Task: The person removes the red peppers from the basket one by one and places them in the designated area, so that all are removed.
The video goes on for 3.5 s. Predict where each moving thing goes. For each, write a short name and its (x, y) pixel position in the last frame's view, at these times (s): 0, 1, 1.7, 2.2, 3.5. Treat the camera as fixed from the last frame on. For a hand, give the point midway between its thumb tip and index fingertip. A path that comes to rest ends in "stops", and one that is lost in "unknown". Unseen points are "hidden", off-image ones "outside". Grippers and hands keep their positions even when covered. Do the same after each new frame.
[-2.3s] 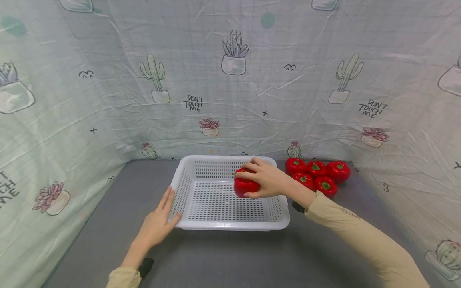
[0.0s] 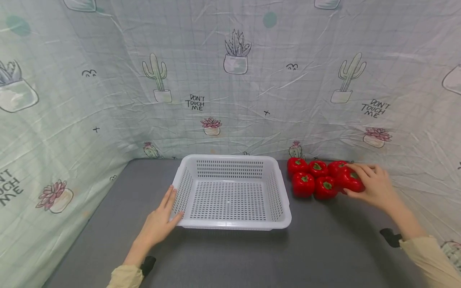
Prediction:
red bell pepper: (350, 180) (359, 187) (353, 189) (350, 190) (349, 189)
right hand: (348, 180) (359, 187) (351, 190) (346, 191) (345, 190)

